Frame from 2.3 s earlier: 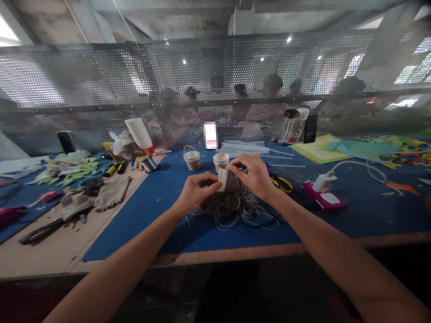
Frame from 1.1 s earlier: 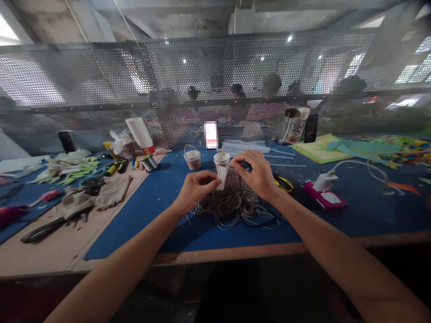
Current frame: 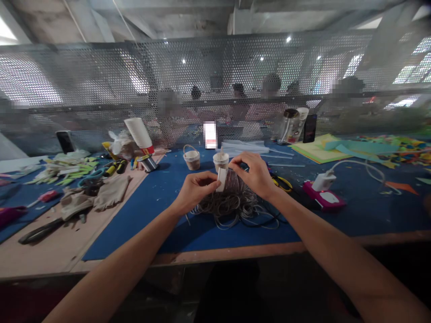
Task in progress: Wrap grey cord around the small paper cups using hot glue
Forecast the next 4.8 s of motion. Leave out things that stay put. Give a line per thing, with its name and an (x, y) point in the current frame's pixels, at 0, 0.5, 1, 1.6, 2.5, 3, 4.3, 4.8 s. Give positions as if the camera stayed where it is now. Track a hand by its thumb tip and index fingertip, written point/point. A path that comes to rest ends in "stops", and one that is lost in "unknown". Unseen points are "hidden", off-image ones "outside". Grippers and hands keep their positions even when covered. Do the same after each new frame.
cord-wrapped paper cup: (228, 179) (228, 178) (223, 165) (220, 167) (218, 168) (218, 170) (218, 168) (219, 165)
left hand: (222, 184)/(222, 183) (221, 182)/(221, 181) (211, 171)/(213, 169) (209, 169)/(210, 171) stops
right hand: (231, 165)/(232, 166) (234, 160)/(230, 163) (229, 170)/(229, 158) (228, 177)/(227, 158) (226, 174)/(225, 165) (227, 174)/(227, 170) (230, 166)/(229, 168) (260, 161)/(265, 167)

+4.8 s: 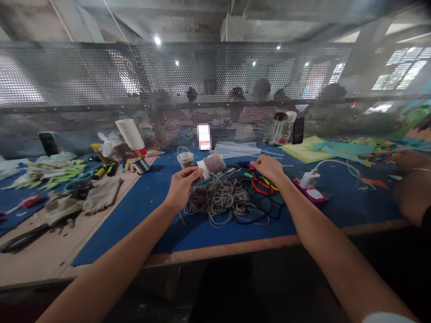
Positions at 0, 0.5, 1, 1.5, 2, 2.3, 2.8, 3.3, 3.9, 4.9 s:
cord-wrapped paper cup: (212, 165) (212, 166) (210, 167) (210, 166) (209, 166) (205, 166) (203, 164) stops
blue hot glue gun: (248, 166) (251, 166) (249, 141) (237, 141) (232, 155) (226, 162) (225, 165) stops
right hand: (252, 162)/(257, 167) (255, 168)/(262, 171) (252, 144)/(254, 152) (235, 152)/(238, 151) (225, 164)/(224, 164) (220, 170)/(219, 167) (220, 172)/(224, 168) (221, 173)/(227, 171) stops

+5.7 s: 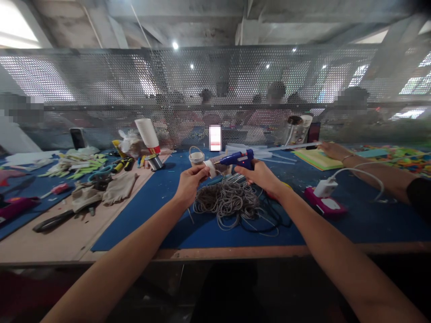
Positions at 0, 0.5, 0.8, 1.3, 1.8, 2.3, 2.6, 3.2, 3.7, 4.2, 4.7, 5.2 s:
cord-wrapped paper cup: (215, 167) (220, 167) (220, 167) (221, 166) (222, 167) (221, 166) (221, 166) (221, 168) (223, 173) (225, 176) (226, 177) (228, 177)
blue hot glue gun: (240, 160) (253, 153) (258, 158) (259, 165) (256, 169) (268, 174) stops
left hand: (211, 168)/(210, 169) (212, 170)/(211, 169) (213, 170)/(212, 170) (215, 171)/(213, 170) (214, 171)/(214, 170) (215, 171)/(214, 170) (215, 171)/(215, 171) (218, 173)/(218, 172) (223, 177)/(223, 176) (225, 180)/(224, 178) (225, 181)/(225, 180) (227, 182)/(226, 182)
right hand: (236, 168)/(239, 170) (251, 156)/(251, 163) (258, 163)/(262, 170) (261, 168)/(266, 173) (262, 168)/(267, 171) (225, 179)/(230, 175) (225, 180)/(227, 180) (229, 174)/(228, 174) (231, 172)/(230, 172) (232, 171)/(232, 171) stops

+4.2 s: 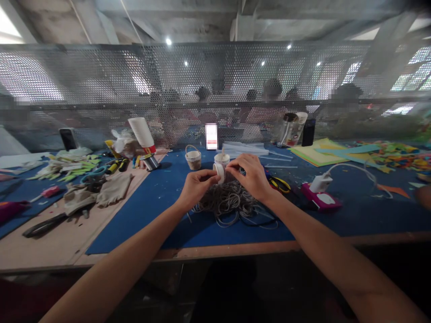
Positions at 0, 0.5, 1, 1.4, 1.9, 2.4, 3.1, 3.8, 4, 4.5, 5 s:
left hand: (222, 178)/(221, 176) (222, 180)/(222, 178) (224, 180)/(223, 180) (224, 181)/(224, 181) (225, 182)/(225, 181) (223, 182)/(224, 182) (225, 184)/(224, 184) (219, 175)/(218, 173) (217, 175)/(217, 172) (214, 172)/(214, 173) (214, 173)/(213, 172)
right hand: (229, 169)/(229, 169) (230, 167)/(230, 169) (231, 167)/(230, 169) (231, 167)/(231, 169) (229, 168)/(231, 170) (229, 168)/(230, 170) (228, 168)/(231, 169) (232, 164)/(230, 159) (232, 163)/(230, 160) (231, 165)/(230, 159) (265, 165)/(267, 164)

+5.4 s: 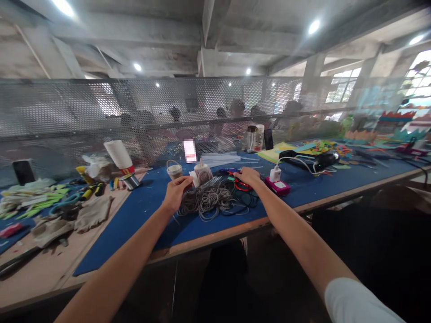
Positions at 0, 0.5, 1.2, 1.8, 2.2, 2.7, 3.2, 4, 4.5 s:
blue hot glue gun: (234, 172) (233, 172) (221, 154) (216, 162) (213, 169) (213, 171) stops
right hand: (234, 173)/(241, 175) (236, 172)/(238, 174) (224, 165)/(227, 161) (217, 171)/(219, 174) (213, 177)/(221, 184) (212, 179)/(217, 181) stops

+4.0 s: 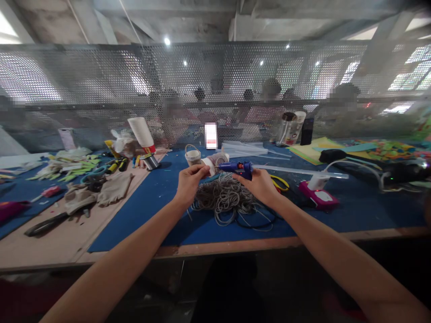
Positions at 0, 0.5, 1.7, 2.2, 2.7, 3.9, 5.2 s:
cord-wrapped paper cup: (214, 164) (214, 164) (215, 166) (218, 166) (218, 166) (217, 168) (221, 172)
blue hot glue gun: (238, 169) (237, 170) (242, 162) (250, 156) (256, 160) (263, 171) (263, 171)
left hand: (210, 167)/(210, 169) (209, 166)/(210, 168) (211, 168)/(212, 170) (212, 169)/(212, 169) (213, 169)/(212, 169) (213, 170)/(214, 171) (220, 175)/(219, 177)
right hand: (234, 176)/(240, 178) (234, 176)/(239, 178) (238, 171)/(242, 170) (249, 163)/(251, 167) (257, 164)/(263, 173) (226, 165)/(225, 165) (227, 166)/(226, 166)

